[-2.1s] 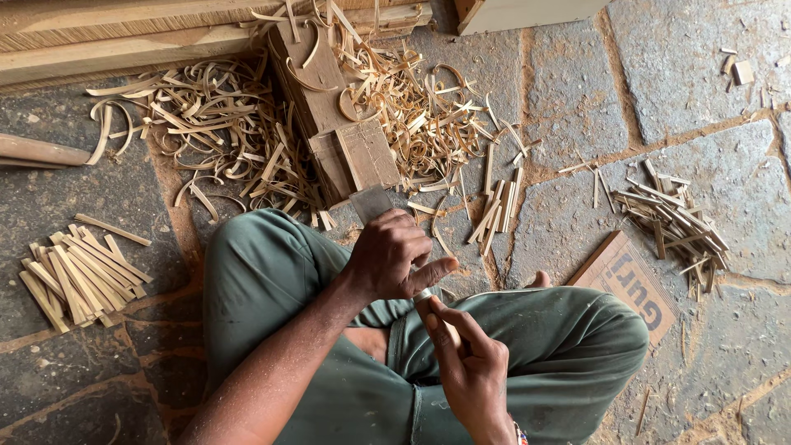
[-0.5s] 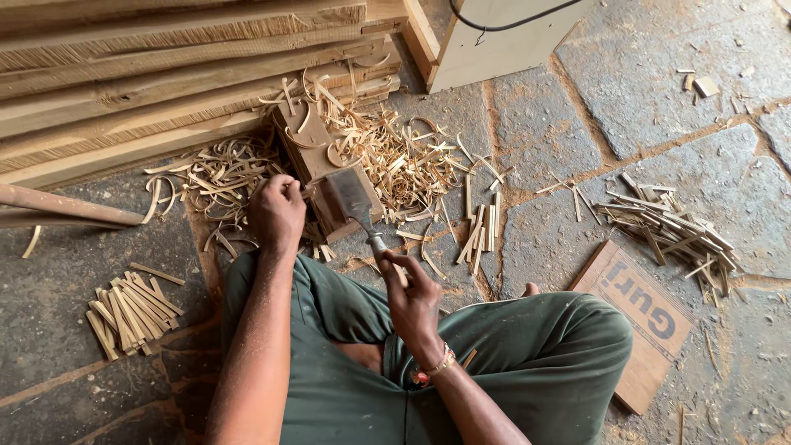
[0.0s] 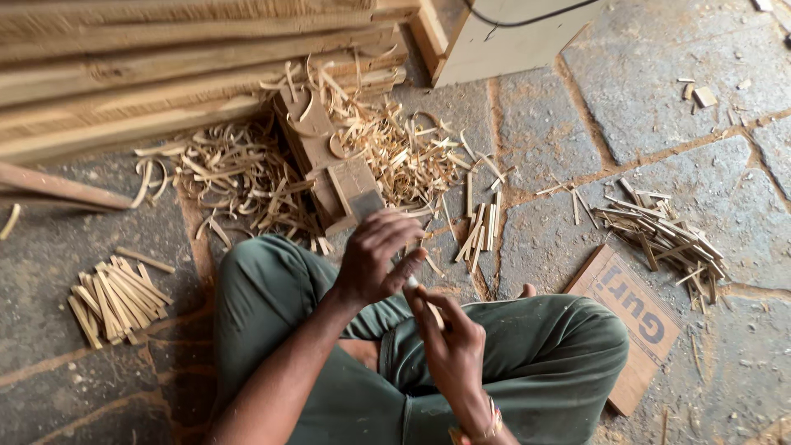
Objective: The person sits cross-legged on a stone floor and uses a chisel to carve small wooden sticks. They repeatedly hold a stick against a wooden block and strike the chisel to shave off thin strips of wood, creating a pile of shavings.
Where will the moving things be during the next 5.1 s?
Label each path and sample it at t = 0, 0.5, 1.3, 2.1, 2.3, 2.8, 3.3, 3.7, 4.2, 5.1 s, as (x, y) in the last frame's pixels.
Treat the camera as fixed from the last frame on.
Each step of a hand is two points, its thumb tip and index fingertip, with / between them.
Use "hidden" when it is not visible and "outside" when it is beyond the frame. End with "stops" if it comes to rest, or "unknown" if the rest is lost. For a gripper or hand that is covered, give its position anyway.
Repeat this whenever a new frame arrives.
wide-bladed chisel with wooden handle: (399, 263) (393, 276) (364, 229) (381, 234) (382, 233) (395, 249) (394, 281) stops
small flat wooden stick: (339, 190) (339, 190) hidden (321, 184) (322, 184) (328, 190) stops
left hand: (419, 253)/(416, 235) (428, 268)/(417, 258) (396, 199)/(394, 160) (325, 197)/(322, 203) (326, 196)/(325, 204) (383, 218)/(380, 212) (431, 273)/(404, 278) stops
right hand: (422, 306)/(422, 292) (417, 320)/(416, 309) (379, 261)/(377, 262) (393, 270)/(392, 267) (394, 270)/(393, 267) (415, 295)/(414, 279) (420, 327)/(419, 309) (421, 331)/(420, 314) stops

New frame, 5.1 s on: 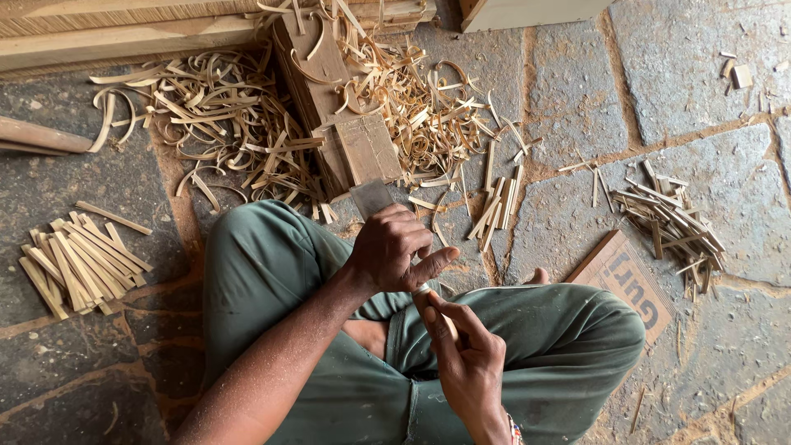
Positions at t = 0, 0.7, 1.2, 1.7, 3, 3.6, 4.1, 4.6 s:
wide-bladed chisel with wooden handle: (407, 261) (406, 260) (396, 246) (392, 201) (400, 246) (396, 194) (387, 192) (411, 184)
small flat wooden stick: (345, 155) (345, 155) (345, 155) hidden hidden hidden (299, 142) (367, 217)
left hand: (455, 256)/(418, 259) (454, 258)/(416, 259) (440, 256)/(440, 199) (427, 191)/(430, 141) (438, 248)/(443, 189) (357, 145)/(346, 130) (298, 146)/(289, 146) (340, 206)/(335, 195)
right hand: (431, 316)/(429, 298) (429, 313)/(426, 300) (416, 291)/(414, 293) (415, 239)/(411, 227) (418, 293)/(417, 294) (411, 239)/(410, 229) (399, 240)/(397, 235) (414, 223)/(413, 216)

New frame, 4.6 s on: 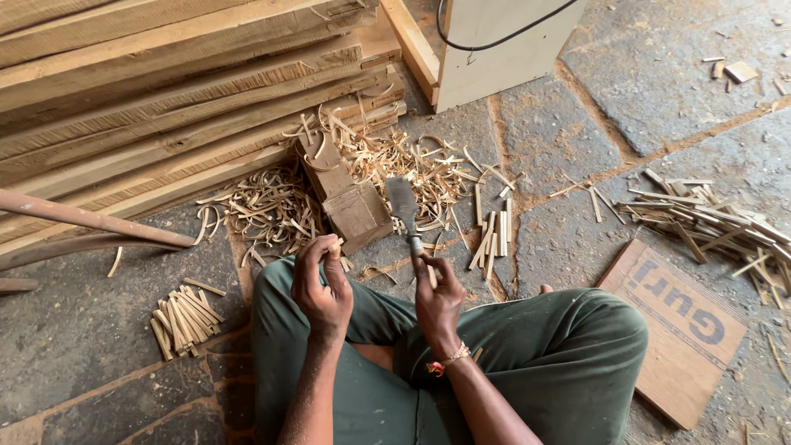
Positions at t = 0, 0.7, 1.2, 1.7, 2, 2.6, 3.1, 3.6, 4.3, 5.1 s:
wide-bladed chisel with wooden handle: (412, 231) (385, 240) (384, 240) (384, 243) (385, 244) (386, 243) (386, 244) (393, 244) (396, 243) (399, 245)
small flat wooden stick: (337, 244) (346, 237) (356, 252) (330, 253) (334, 254) (340, 258) (329, 253) (333, 220) (350, 220) (355, 212)
left hand: (333, 246)/(329, 239) (351, 251)/(344, 241) (355, 258)/(356, 243) (316, 255)/(327, 245) (322, 256)/(331, 247) (330, 259)/(336, 250) (328, 248)/(313, 241) (328, 219)/(318, 219) (351, 230)/(346, 238) (367, 218)/(358, 222)
right hand: (420, 263)/(420, 258) (398, 271)/(400, 267) (398, 270)/(400, 266) (397, 273)/(400, 267) (397, 273)/(400, 267) (397, 273)/(401, 267) (397, 275)/(400, 269) (408, 276)/(409, 270) (410, 277)/(412, 271) (414, 278)/(418, 271)

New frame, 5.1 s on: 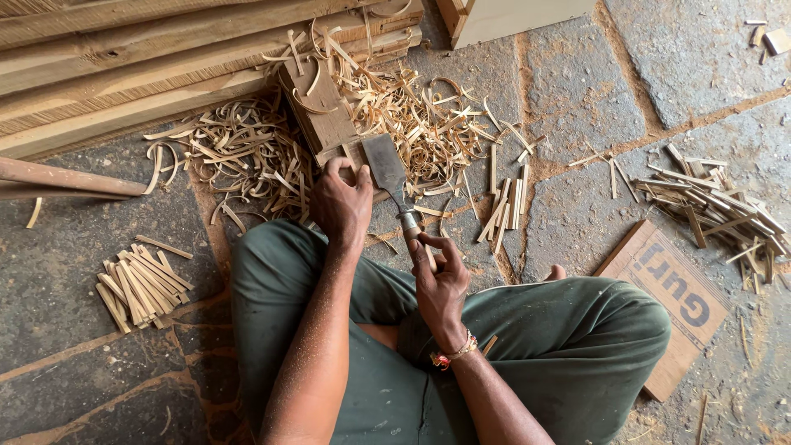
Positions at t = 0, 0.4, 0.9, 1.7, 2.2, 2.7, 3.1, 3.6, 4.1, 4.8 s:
wide-bladed chisel with wooden handle: (403, 206) (407, 206) (427, 262) (413, 248) (404, 211) (405, 209) (401, 209) (403, 210) (410, 212) (412, 260)
left hand: (364, 170)/(353, 174) (362, 156)/(360, 160) (472, 273)/(440, 265) (437, 234)/(446, 219) (410, 182)/(402, 162) (349, 175)/(343, 178) (350, 172)/(339, 175) (352, 167)/(345, 170) (358, 167)/(352, 171) (454, 255)/(420, 260)
right hand: (418, 246)/(421, 237) (423, 244)/(426, 232) (452, 314)/(454, 294) (427, 282)/(425, 287) (425, 245)/(423, 236) (419, 247)/(422, 239) (415, 247)/(414, 239) (415, 248)/(416, 241) (425, 249)/(426, 240) (437, 313)/(435, 294)

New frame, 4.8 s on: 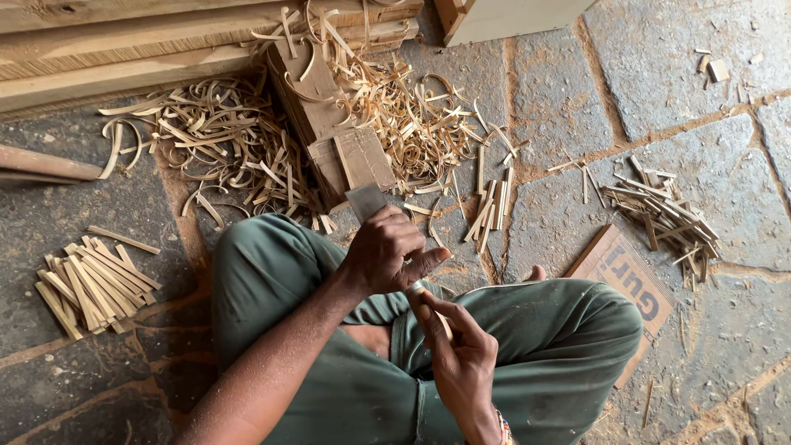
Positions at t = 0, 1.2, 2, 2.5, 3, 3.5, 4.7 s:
wide-bladed chisel with wooden handle: (402, 261) (391, 204) (380, 206) (365, 211) (380, 204) (381, 207) (392, 207)
small flat wooden stick: (344, 163) hidden (352, 193) (358, 196) (323, 163) (341, 153) (337, 159)
left hand: (446, 256)/(409, 261) (386, 166)/(377, 150) (335, 193)/(335, 183) (339, 191)/(338, 179) (320, 170)/(317, 173) (335, 164)/(334, 165) (310, 137)/(304, 142)
right hand: (426, 314)/(423, 295) (410, 248)/(408, 239) (391, 245)/(391, 241) (378, 247)/(381, 240) (380, 244)/(391, 234) (383, 248)/(396, 236) (396, 248)/(406, 231)

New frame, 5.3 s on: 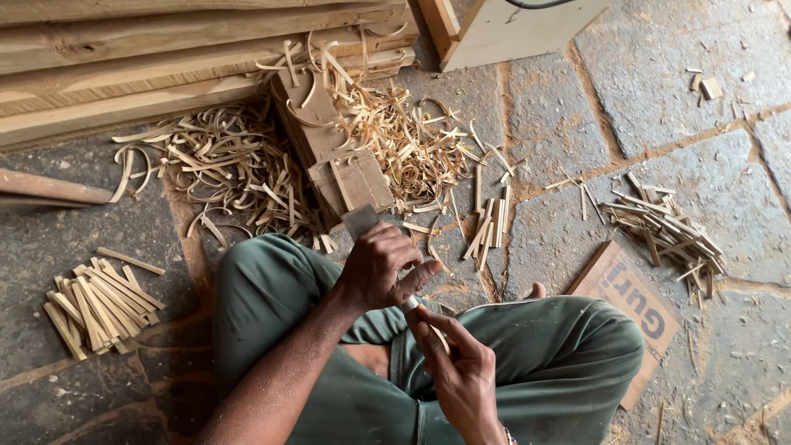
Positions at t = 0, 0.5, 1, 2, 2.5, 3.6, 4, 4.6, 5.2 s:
wide-bladed chisel with wooden handle: (398, 279) (396, 279) (376, 232) (371, 227) (386, 224) (358, 224) (386, 222) (389, 223) (393, 285)
small flat wooden stick: (341, 185) (341, 185) (341, 185) (341, 185) (328, 174) (326, 170) (326, 169) (329, 186) (337, 186)
left hand: (437, 268)/(413, 268) (438, 279)/(433, 233) (412, 216)/(410, 177) (406, 202)/(404, 163) (330, 179)/(321, 179) (355, 254)/(352, 243) (325, 180)/(329, 192) (319, 159)/(309, 175) (435, 280)/(411, 274)
right hand: (423, 329)/(419, 308) (416, 324)/(412, 325) (398, 273)/(392, 266) (394, 264)/(390, 260) (397, 264)/(396, 251) (361, 267)/(378, 247) (387, 264)/(400, 246) (393, 268)/(400, 252) (415, 324)/(412, 307)

